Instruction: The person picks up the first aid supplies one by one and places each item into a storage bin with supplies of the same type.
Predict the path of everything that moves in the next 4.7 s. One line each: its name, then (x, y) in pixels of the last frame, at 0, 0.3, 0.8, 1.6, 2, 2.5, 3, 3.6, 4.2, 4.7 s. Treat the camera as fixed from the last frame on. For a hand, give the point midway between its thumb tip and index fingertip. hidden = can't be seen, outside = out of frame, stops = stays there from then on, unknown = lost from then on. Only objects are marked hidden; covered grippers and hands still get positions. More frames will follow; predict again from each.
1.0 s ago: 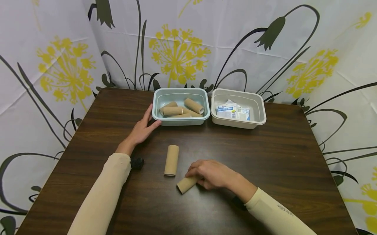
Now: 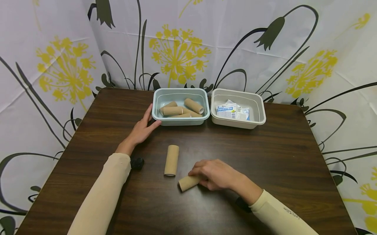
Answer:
brown bandage roll: (190, 181) (190, 173) (190, 141) (188, 110) (190, 104) stops
right hand: (187, 177) (187, 170) (187, 141) (184, 108) (186, 105) (182, 107) (184, 112) (172, 140) (164, 160) (165, 159)

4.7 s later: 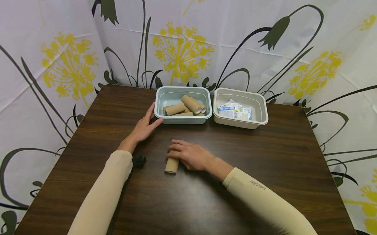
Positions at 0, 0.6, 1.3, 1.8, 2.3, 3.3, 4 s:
brown bandage roll: (173, 160) (178, 164) (178, 168) (182, 160) (180, 140) (175, 101) (175, 96)
right hand: (167, 157) (173, 159) (175, 163) (179, 155) (179, 138) (174, 100) (177, 103)

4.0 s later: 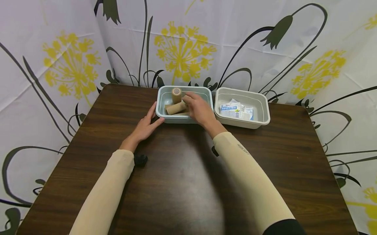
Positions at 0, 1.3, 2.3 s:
brown bandage roll: (177, 96) (169, 94) (173, 97)
right hand: (178, 102) (158, 102) (171, 103)

